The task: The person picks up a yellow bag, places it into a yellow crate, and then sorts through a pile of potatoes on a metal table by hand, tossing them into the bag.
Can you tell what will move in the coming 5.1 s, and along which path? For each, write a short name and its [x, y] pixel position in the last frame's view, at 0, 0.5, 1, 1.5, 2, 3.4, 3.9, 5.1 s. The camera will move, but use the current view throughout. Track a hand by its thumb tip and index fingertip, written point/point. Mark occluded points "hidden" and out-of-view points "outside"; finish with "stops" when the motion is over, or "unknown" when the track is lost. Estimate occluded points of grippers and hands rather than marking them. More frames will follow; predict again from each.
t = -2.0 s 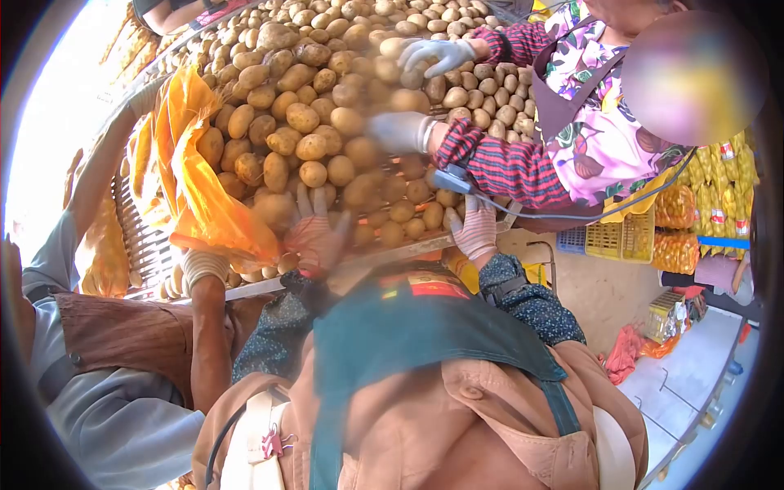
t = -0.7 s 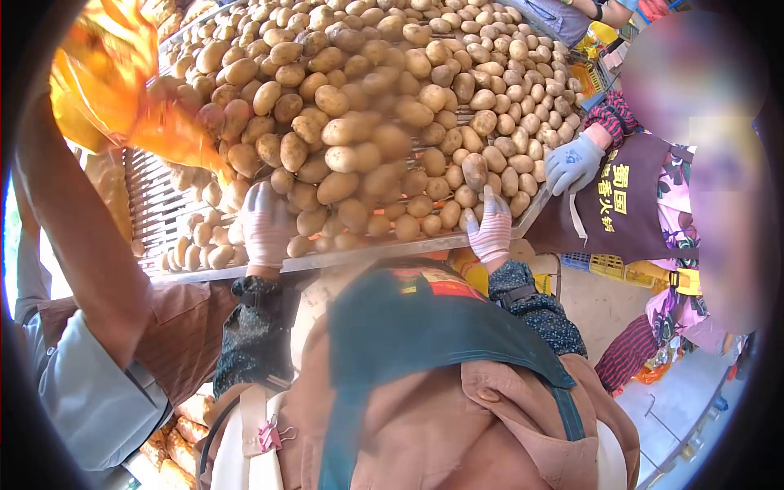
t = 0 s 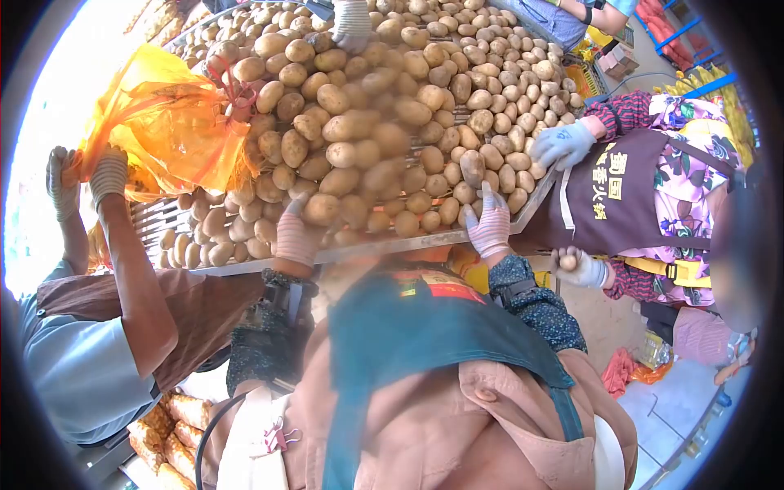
large brown potato: [321, 209] [365, 235] [453, 272] [481, 306] [478, 328] hidden hidden hidden
golden potato: hidden hidden hidden [398, 244] [469, 305] hidden hidden hidden
pale oval potato: hidden hidden hidden hidden hidden hidden [360, 178] [373, 143]
left hand: [317, 198]/[317, 189] [347, 210]/[356, 201] [307, 182]/[285, 144] [377, 227]/[402, 224] [479, 289]/[472, 294] [341, 187]/[337, 146] [332, 192]/[318, 149] [354, 162]/[365, 138]
right hand: [467, 209]/[484, 181] [430, 241]/[440, 202] [458, 268]/[443, 251] [500, 284]/[476, 270] [488, 298]/[468, 296] [423, 203]/[422, 175] [361, 191]/[363, 157] [377, 163]/[384, 121]

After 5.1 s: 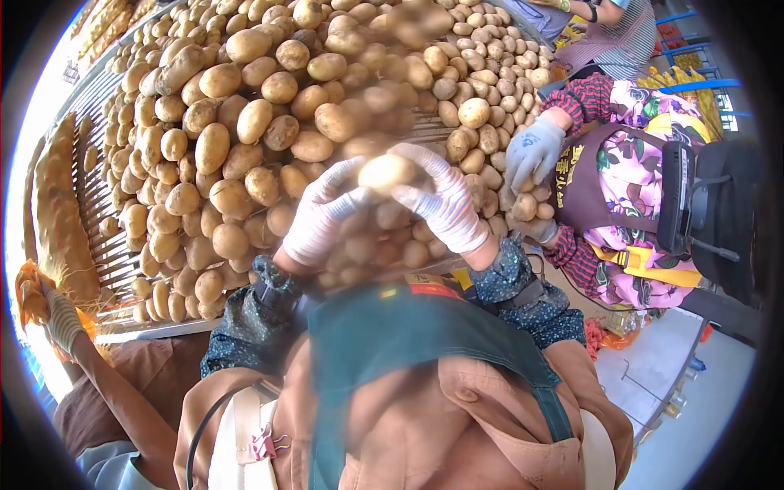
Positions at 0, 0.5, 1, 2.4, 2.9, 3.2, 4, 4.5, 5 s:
pale oval potato: [386, 173] [385, 167] [383, 157] hidden hidden hidden hidden hidden hidden
large pale potato: hidden hidden hidden hidden [363, 171] [335, 173] hidden hidden [436, 264]
tan oval potato: hidden hidden hidden hidden hidden hidden hidden [423, 220] [473, 267]
round tan potato: hidden hidden hidden hidden [401, 157] [404, 153] hidden hidden [480, 302]
left hand: [369, 193]/[372, 164] [366, 179]/[376, 157] [355, 175]/[360, 161] [340, 177]/[344, 161] [364, 189]/[357, 155] [338, 168]/[333, 143] [349, 237]/[346, 204] [347, 224]/[355, 196] [433, 285]/[435, 244]
right hand: [394, 195]/[397, 150] [379, 186]/[383, 153] [371, 171]/[381, 132] [490, 125]/[486, 123] [413, 172]/[410, 143] [408, 164]/[399, 141] [382, 228]/[388, 207] [427, 234]/[424, 207] [498, 279]/[465, 261]

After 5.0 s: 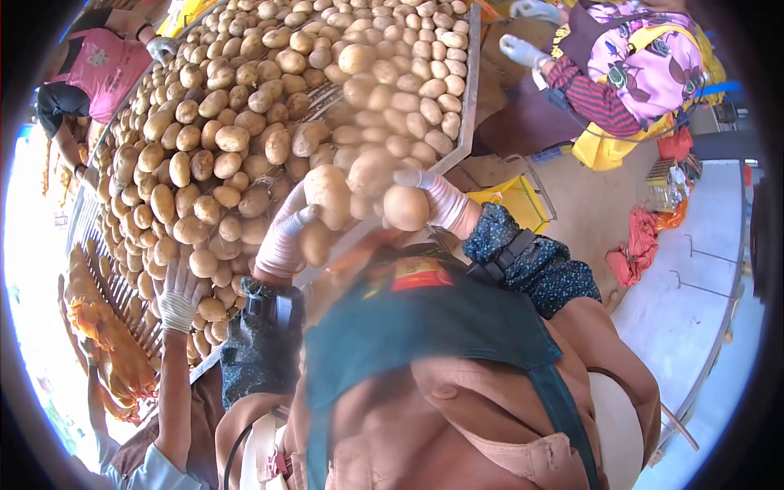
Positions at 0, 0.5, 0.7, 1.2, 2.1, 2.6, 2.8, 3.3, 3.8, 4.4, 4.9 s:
large pale potato: [326, 190] [414, 174] [459, 176] [515, 228] hidden hidden hidden hidden hidden hidden hidden
golden oval potato: [316, 241] [399, 221] [436, 214] [494, 249] hidden hidden hidden hidden hidden hidden hidden
tan oval potato: [371, 174] [463, 194] [506, 198] [542, 254] hidden hidden hidden hidden hidden hidden hidden
round tan potato: [405, 207] [483, 247] [503, 258] [537, 277] hidden hidden hidden hidden hidden hidden hidden
dusty brown potato: hidden hidden hidden hidden hidden hidden [341, 128] [340, 125] [355, 129] [354, 148] [354, 165]
large tan potato: hidden hidden hidden hidden hidden hidden hidden hidden [293, 166] [293, 184] [294, 199]
left hand: [313, 206]/[330, 176] [408, 185]/[417, 167] [447, 175]/[456, 180] [514, 222]/[514, 225] [318, 207]/[300, 167] [314, 211]/[308, 189] [308, 207]/[310, 194] [304, 205]/[303, 196] [271, 160]/[287, 149] [318, 152]/[313, 138] [278, 158]/[298, 150]
right hand: [401, 171]/[368, 175] [463, 215]/[461, 178] [504, 219]/[509, 182] [553, 253]/[538, 250] [362, 173]/[361, 132] [333, 161]/[326, 134] [360, 144]/[338, 117] [343, 144]/[339, 110] [355, 107]/[340, 115] [329, 147]/[324, 146] [332, 143]/[323, 149]

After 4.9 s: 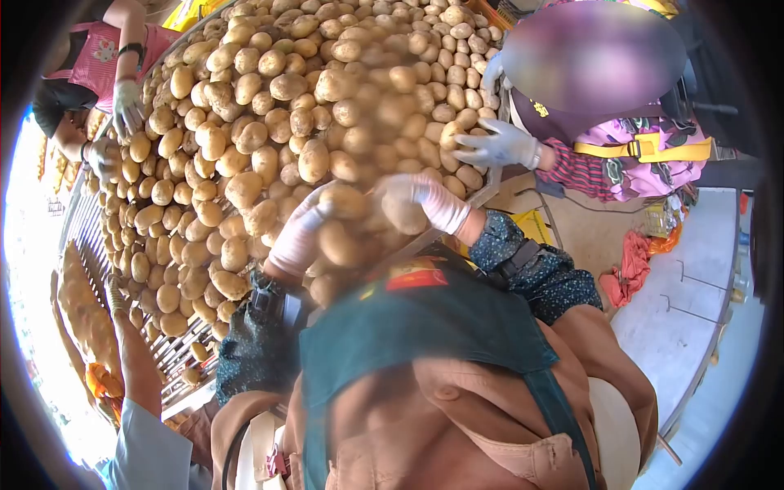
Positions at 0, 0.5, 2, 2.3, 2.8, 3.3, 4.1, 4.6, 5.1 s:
dusty brown potato: [404, 211] [372, 191] [563, 295] [563, 327] [491, 411] hidden hidden hidden hidden
yellowish oval potato: [343, 202] [288, 211] [532, 237] [544, 251] hidden hidden hidden hidden hidden
large tan potato: [342, 244] [295, 257] [510, 272] [526, 267] hidden hidden hidden hidden hidden
tan oval potato: hidden hidden hidden hidden hidden hidden hidden [274, 217] [295, 238]
left hand: [329, 200]/[345, 186] [258, 215]/[298, 194] [531, 228]/[530, 243] [552, 242]/[544, 256] [521, 248]/[511, 248] [514, 255]/[510, 254] [331, 178]/[307, 156] [241, 196]/[275, 188] [280, 203]/[307, 182]
right hand: [385, 186]/[371, 187] [337, 180]/[357, 174] [577, 290]/[567, 278] [563, 328]/[568, 319] [499, 413]/[493, 413] [523, 335]/[523, 329] [406, 220]/[402, 203] [353, 134]/[337, 105] [359, 165]/[355, 138]

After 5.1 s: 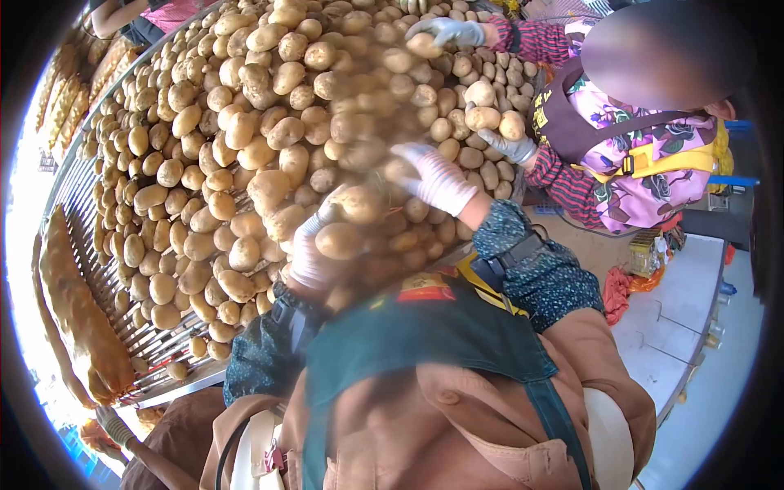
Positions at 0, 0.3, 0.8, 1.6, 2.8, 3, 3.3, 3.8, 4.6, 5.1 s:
tan oval potato: [339, 240] [310, 241] [306, 226] [323, 227] [499, 267] [527, 291] [505, 295] hidden hidden hidden
speckled pale potato: [359, 203] [316, 201] [308, 188] [327, 190] [513, 242] [541, 273] [518, 284] hidden hidden hidden
round brown potato: [399, 170] [428, 140] [435, 158] [445, 187] [540, 310] [550, 325] [536, 331] hidden hidden hidden
long potato: hidden hidden hidden [427, 155] [549, 271] [551, 290] [541, 307] hidden hidden hidden
left hand: [333, 204]/[355, 188] [283, 196]/[321, 186] [272, 191]/[306, 175] [295, 191]/[326, 182] [504, 233]/[517, 235] [542, 264]/[541, 265] [515, 271]/[518, 275] [530, 258]/[522, 257] [298, 230]/[289, 216] [297, 235]/[271, 208]
right hand: [396, 179]/[394, 152] [432, 132]/[421, 125] [363, 154]/[365, 126] [428, 164]/[430, 148] [546, 293]/[560, 264] [551, 309]/[551, 281] [546, 312]/[537, 303] [538, 294]/[533, 293] [453, 233]/[451, 224] [363, 233]/[368, 200]

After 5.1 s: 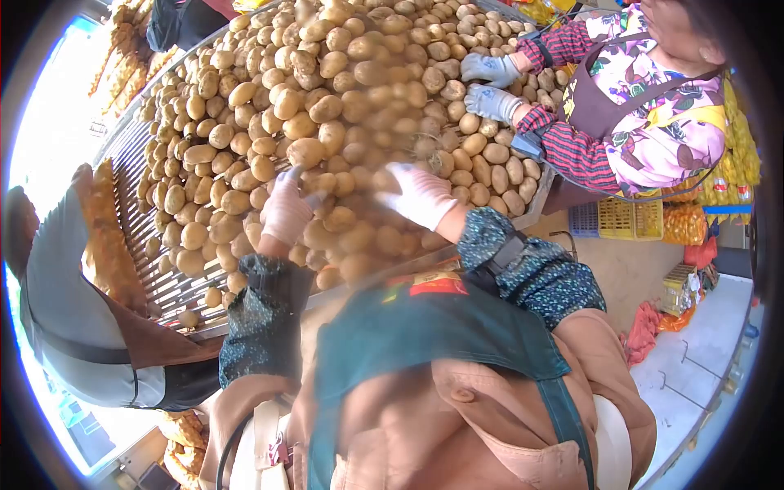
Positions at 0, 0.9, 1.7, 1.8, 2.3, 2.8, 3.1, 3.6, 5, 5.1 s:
large round golden potato: [305, 152] [306, 149] [271, 161] [274, 162] [296, 181] [271, 215] [226, 322] [261, 330] [325, 118] [327, 115]
oblong golden potato: hidden hidden [274, 192] [279, 194] [296, 217] [282, 253] [231, 349] hidden [329, 148] [335, 142]
tuft of dry stalks: [423, 157] [419, 165] [466, 133] [476, 136] [404, 194] [318, 269] [272, 311] hidden hidden hidden
left hand: [322, 194]/[303, 168] [307, 160]/[296, 133] [252, 163]/[279, 159] [255, 167]/[284, 160] [258, 187]/[308, 169] [242, 234]/[278, 208] [204, 335]/[232, 305] [267, 344]/[249, 322] [298, 116]/[341, 103] [310, 116]/[339, 103]
right hand: [383, 199]/[393, 171] [431, 169]/[431, 164] [478, 133]/[485, 139] [487, 133]/[494, 140] [356, 206]/[358, 205] [342, 212]/[334, 198] [403, 155]/[396, 145] [400, 170]/[400, 163] [385, 115]/[391, 73] [384, 120]/[386, 78]

